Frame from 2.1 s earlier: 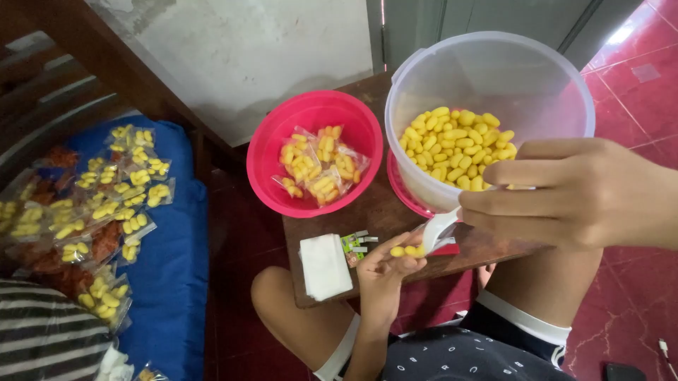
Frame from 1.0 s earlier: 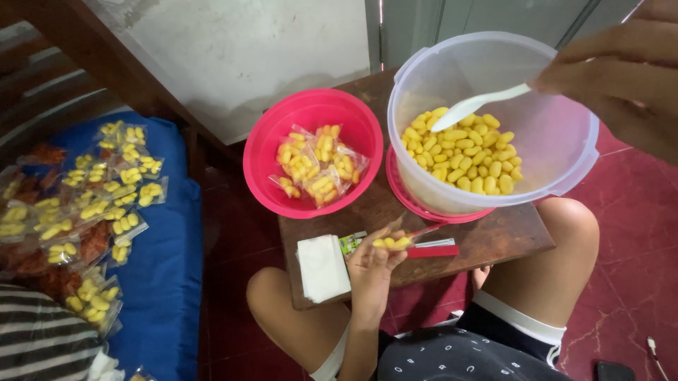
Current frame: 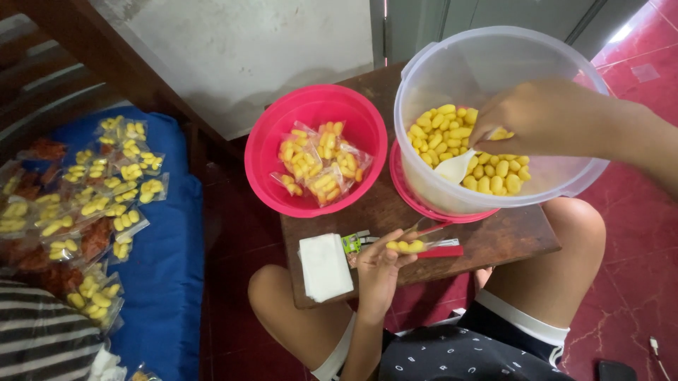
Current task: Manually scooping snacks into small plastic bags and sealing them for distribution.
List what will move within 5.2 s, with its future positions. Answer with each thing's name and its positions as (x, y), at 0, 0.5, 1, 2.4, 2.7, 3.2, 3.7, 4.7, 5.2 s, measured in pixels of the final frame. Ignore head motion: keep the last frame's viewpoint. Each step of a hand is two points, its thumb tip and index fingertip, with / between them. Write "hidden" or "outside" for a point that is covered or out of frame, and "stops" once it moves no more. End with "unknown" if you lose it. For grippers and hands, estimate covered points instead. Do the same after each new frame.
white plastic spoon: (472, 153) (476, 151) (476, 152) (521, 125) (514, 164) (473, 216) (469, 226) (487, 214) (475, 123)
small clear bag of yellow snacks: (406, 244) (407, 245) (409, 246) (423, 250) (429, 252) (434, 253) (432, 252) (430, 252) (422, 245)
left hand: (393, 253)/(398, 229) (395, 253)/(400, 230) (396, 251)/(402, 232) (407, 257)/(415, 238) (413, 258)/(422, 240) (418, 267)/(418, 239) (419, 264)/(423, 237) (430, 272)/(425, 242) (416, 258)/(416, 236)
right hand: (492, 145)/(485, 148) (498, 136)/(487, 141) (497, 141)/(486, 148) (563, 110)/(547, 105) (561, 149)/(533, 146) (533, 229)/(501, 211) (528, 226)/(490, 212) (549, 211)/(504, 201) (503, 116)/(489, 109)

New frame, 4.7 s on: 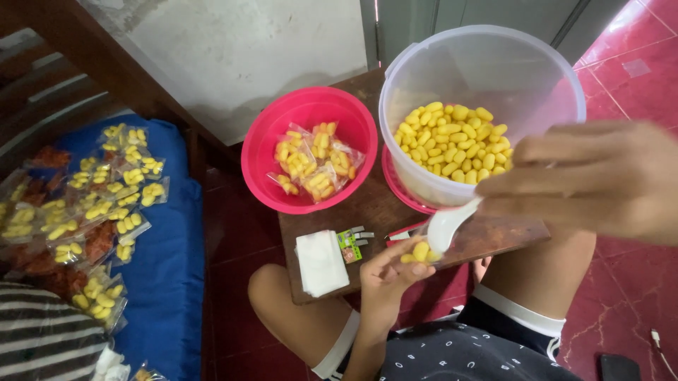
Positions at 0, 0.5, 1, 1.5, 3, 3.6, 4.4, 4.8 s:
white plastic spoon: (470, 206) (462, 121) (456, 152) stops
small clear bag of yellow snacks: (423, 249) (415, 242) (390, 237) (413, 250) (433, 256) (424, 266) stops
left hand: (423, 268)/(418, 239) (409, 255)/(408, 233) (385, 245)/(389, 228) (410, 258)/(400, 242) (416, 255)/(425, 243) (401, 251)/(385, 213) (401, 251)/(398, 229) (407, 261)/(411, 250)
right hand: (530, 201)/(485, 193) (488, 114)/(475, 108) (498, 95)/(492, 79) (447, 269)/(465, 212) (450, 240)/(443, 225) (439, 240)/(431, 228) (449, 244)/(434, 229) (453, 249)/(439, 246)

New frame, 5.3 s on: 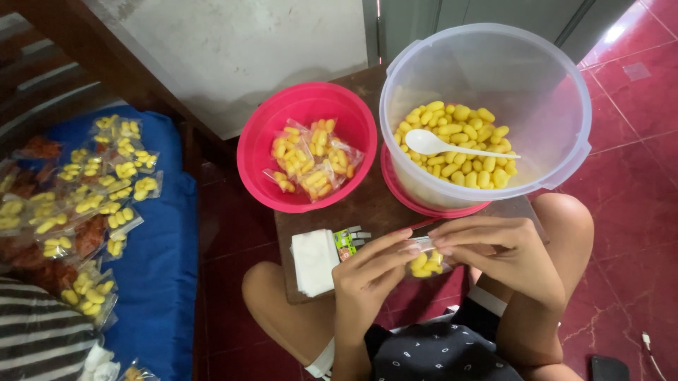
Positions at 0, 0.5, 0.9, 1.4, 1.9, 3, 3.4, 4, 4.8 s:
small clear bag of yellow snacks: (426, 260) (425, 257) (421, 254) (422, 255) (390, 240) (437, 249) (448, 258) (458, 258) (439, 265)
red stapler: hidden (415, 235) (415, 235) (421, 239) (426, 242) (556, 268) (559, 278) (555, 258) (536, 320)
left hand: (409, 266)/(414, 249) (411, 263)/(407, 236) (407, 253)/(407, 234) (413, 251)/(416, 238) (376, 238)/(379, 228) (435, 261)/(432, 253) (465, 273)/(464, 272) (477, 274)/(481, 271) (463, 310)/(445, 276)
right hand: (449, 257)/(439, 244) (450, 253)/(439, 241) (446, 255)/(436, 246) (438, 249)/(432, 237) (421, 262)/(415, 235) (661, 303)/(572, 257) (648, 332)/(555, 275) (637, 268)/(542, 270) (586, 320)/(509, 336)

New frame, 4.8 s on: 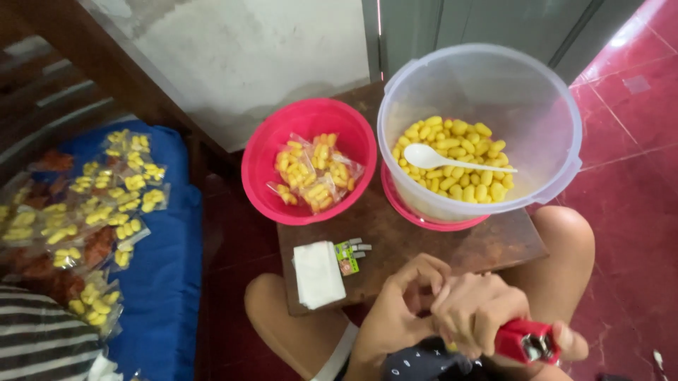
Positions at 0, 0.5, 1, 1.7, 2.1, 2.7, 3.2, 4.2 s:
small clear bag of yellow snacks: (430, 283) (421, 287) (422, 278) (425, 278) (424, 276) (406, 269) (406, 270) (423, 283)
red stapler: (514, 338) (493, 268) (512, 258) (497, 268) (499, 272) (507, 264) (483, 262) (499, 276)
left hand: (453, 329)/(435, 294) (423, 285)/(417, 261) (422, 288)/(413, 255) (430, 285)/(419, 253) (431, 284)/(417, 252) (414, 277)/(400, 252) (413, 275)/(399, 254) (436, 286)/(421, 243)
right hand: (560, 338)/(493, 354) (559, 259)/(488, 281) (573, 256)/(521, 264) (551, 257)/(505, 273) (557, 263)/(512, 279) (503, 269)/(496, 257) (437, 279)/(458, 272) (550, 271)/(508, 280)

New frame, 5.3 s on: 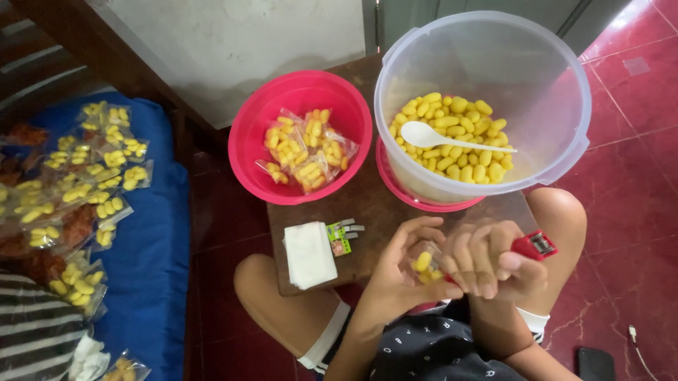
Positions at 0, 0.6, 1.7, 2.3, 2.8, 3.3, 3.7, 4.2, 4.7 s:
small clear bag of yellow snacks: (428, 265) (416, 270) (381, 256) (372, 253) (370, 240) (373, 235) (334, 188) (331, 160) (331, 159)
red stapler: (511, 255) (489, 266) hidden hidden (406, 235) stops
left hand: (454, 297)/(437, 223) (440, 296)/(421, 243) (389, 279)/(408, 215) (379, 264)/(379, 239) (373, 254)/(371, 223) (371, 243)/(366, 220) (335, 193)/(322, 176) (318, 164)/(321, 152) (319, 196)/(320, 185)
right hand: (506, 259)/(507, 272) (461, 281)/(470, 298) (404, 254)/(394, 230) (419, 253)/(402, 222) (416, 240)/(400, 222) (397, 243)/(393, 226) (402, 224)/(392, 225) stops

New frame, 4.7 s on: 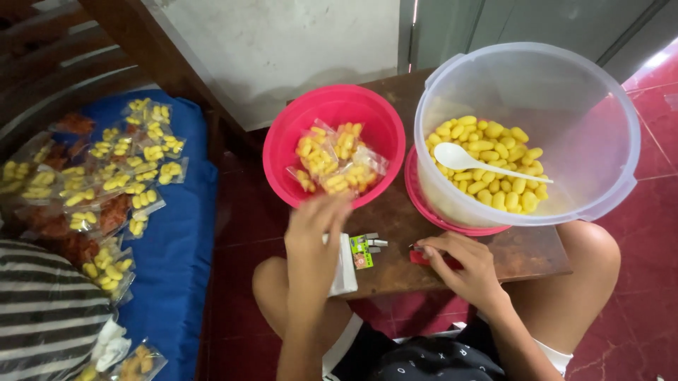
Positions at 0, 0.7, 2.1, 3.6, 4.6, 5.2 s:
empty small clear plastic bag: hidden (331, 260) (432, 252) (435, 283) (421, 277) (424, 278)
left hand: (349, 209)/(353, 198) (336, 285)/(326, 267) (410, 274)/(413, 266) (417, 279)/(413, 266) (408, 283)/(394, 249) (409, 285)/(399, 275)
right hand: (428, 247)/(418, 243) (427, 252)/(422, 245) (448, 279)/(440, 261) (466, 279)/(466, 285) (451, 281)/(455, 274) (450, 288)/(446, 281)

